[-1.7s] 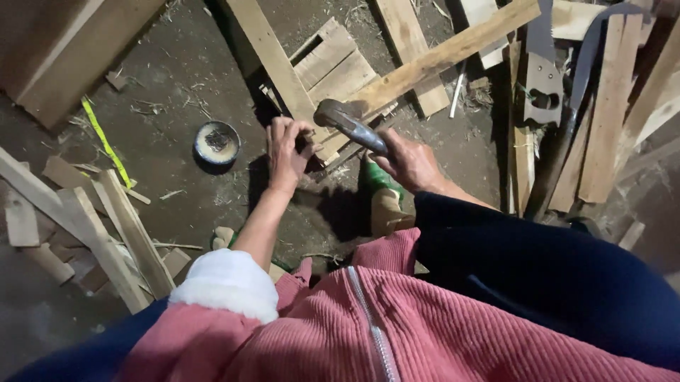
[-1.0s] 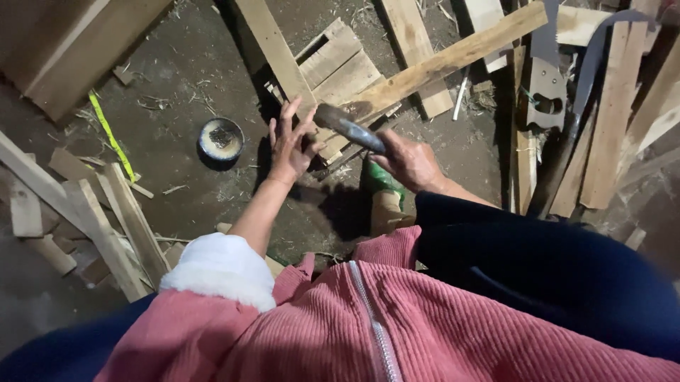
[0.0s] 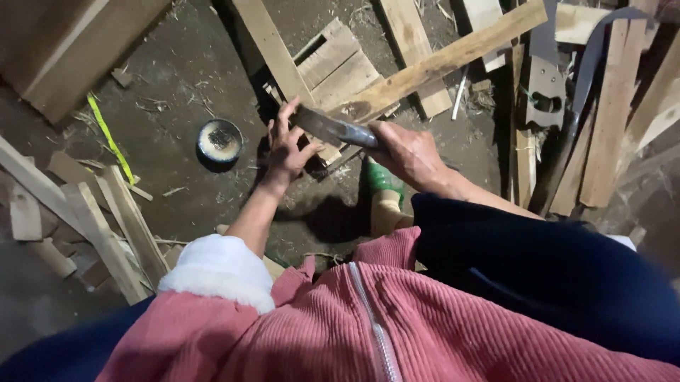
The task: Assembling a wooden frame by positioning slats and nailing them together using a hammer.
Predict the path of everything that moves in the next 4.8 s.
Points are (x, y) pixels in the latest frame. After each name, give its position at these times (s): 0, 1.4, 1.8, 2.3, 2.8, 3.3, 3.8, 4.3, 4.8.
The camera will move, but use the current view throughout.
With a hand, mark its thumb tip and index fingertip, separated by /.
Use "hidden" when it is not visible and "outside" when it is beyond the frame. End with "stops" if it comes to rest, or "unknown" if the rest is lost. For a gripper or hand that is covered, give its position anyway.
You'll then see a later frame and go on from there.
claw hammer: (331, 127) (346, 116) (344, 128) (347, 131) (340, 136) (356, 124) (467, 170) (479, 156) (479, 156)
left hand: (327, 146)/(317, 123) (328, 149)/(314, 118) (334, 150)/(318, 126) (312, 116)/(299, 98) (331, 151)/(323, 111) (331, 151)/(324, 109) (334, 147)/(297, 120) (323, 144)/(307, 128) (326, 140)/(314, 124)
right hand: (370, 151)/(369, 131) (378, 147)/(381, 124) (374, 153)/(379, 136) (377, 157)/(383, 142) (376, 161)/(377, 139) (383, 154)/(391, 139) (456, 197)/(464, 203) (432, 92)/(416, 54) (427, 63)/(418, 47)

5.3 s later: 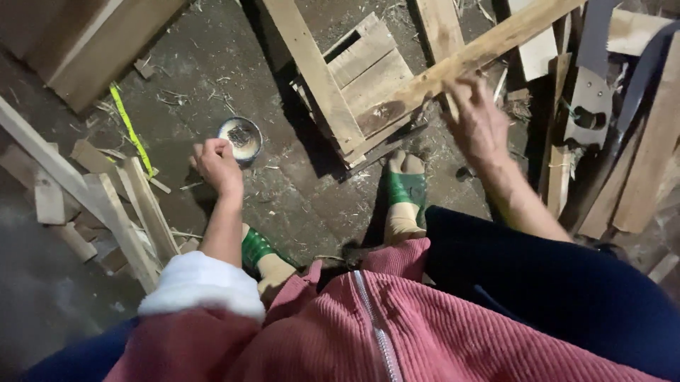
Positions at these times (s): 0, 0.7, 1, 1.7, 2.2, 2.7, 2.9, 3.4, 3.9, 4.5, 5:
left hand: (231, 144)/(226, 144) (242, 145)/(235, 145) (236, 144)/(233, 143) (232, 134)/(232, 130) (232, 136)/(234, 128) (233, 138)/(233, 135) (240, 135)/(237, 128) (247, 131)/(242, 133) (242, 134)/(238, 129) (242, 137)/(236, 135) (242, 139)/(238, 139)
right hand: (447, 111)/(446, 81) (422, 137)/(418, 121) (425, 134)/(419, 122) (421, 136)/(419, 127) (421, 138)/(417, 131) (420, 140)/(416, 132) (420, 139)/(416, 133) (417, 139)/(414, 133) stops

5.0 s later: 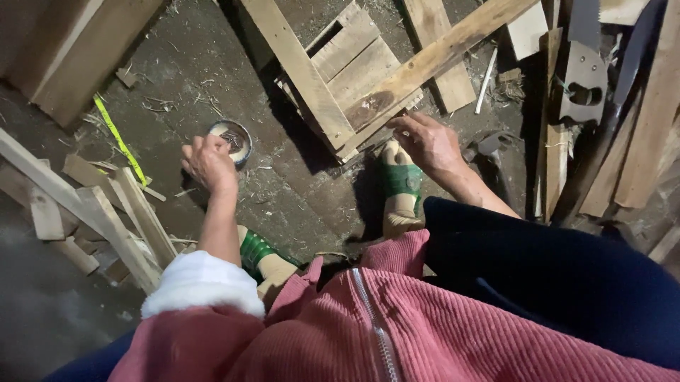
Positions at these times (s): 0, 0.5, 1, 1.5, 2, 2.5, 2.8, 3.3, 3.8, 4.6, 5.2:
small metal nail: hidden hidden hidden hidden hidden hidden hidden (306, 122) (305, 122) (344, 127) (305, 116)
left hand: (228, 146)/(224, 147) (222, 137)/(217, 132) (317, 123)/(312, 108) (339, 138)/(338, 135) (228, 153)/(225, 152) (233, 149)/(226, 149) (220, 137)/(220, 133) (302, 120)/(307, 113) (309, 122)/(300, 115) (340, 133)/(340, 125) (305, 119)/(303, 116)
right hand: (396, 134)/(391, 128) (396, 134)/(391, 128) (347, 132)/(343, 120) (345, 137)/(347, 133) (352, 133)/(344, 130) (353, 136)/(347, 136) (368, 131)/(364, 132) (355, 127)/(352, 131) (347, 129)/(343, 116) (347, 128)/(350, 131) (388, 108)/(382, 99)

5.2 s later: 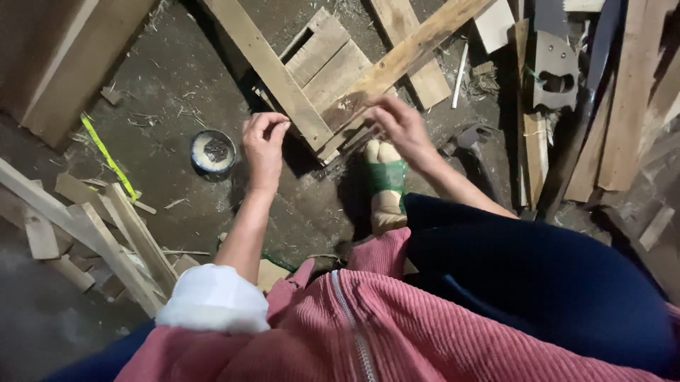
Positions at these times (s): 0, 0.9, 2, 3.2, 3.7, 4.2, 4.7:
claw hammer: (474, 152) (472, 153) (390, 134) (319, 127) (325, 116) (342, 121) (328, 129)
small metal nail: (289, 122) (305, 131) (304, 132) (307, 131) (308, 132) hidden hidden
left hand: (290, 125)/(287, 122) (306, 131)/(304, 133) (306, 130)/(303, 132) (309, 130)/(307, 131) (311, 130)/(308, 134) (313, 143)/(308, 117) (320, 153)/(316, 107)
right hand: (370, 109)/(364, 100) (465, 175)/(488, 165) (392, 162)/(399, 135) (340, 150)/(341, 120) (345, 141)/(351, 112) (351, 143)/(356, 120) (344, 151)/(349, 126)

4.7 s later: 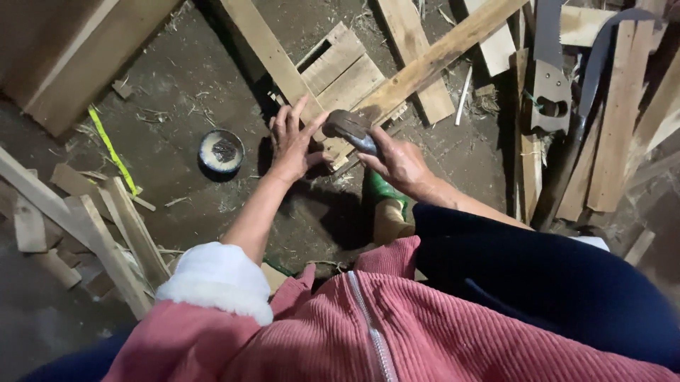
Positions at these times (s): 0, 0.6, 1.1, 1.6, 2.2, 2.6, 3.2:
claw hammer: (354, 134) (346, 136) (352, 135) (346, 209) (343, 224) (356, 200) (361, 147)
left hand: (330, 159)/(330, 113) (335, 161)/(328, 115) (331, 160)/(327, 112) (326, 245)/(316, 208) (322, 246)/(315, 209) (328, 223)/(319, 188) (329, 182)/(326, 137)
right hand: (358, 157)/(364, 134) (358, 156)/(359, 134) (355, 157)/(360, 135) (352, 221)/(354, 228) (346, 233)/(347, 239) (359, 205)/(361, 210) (364, 161)/(366, 170)

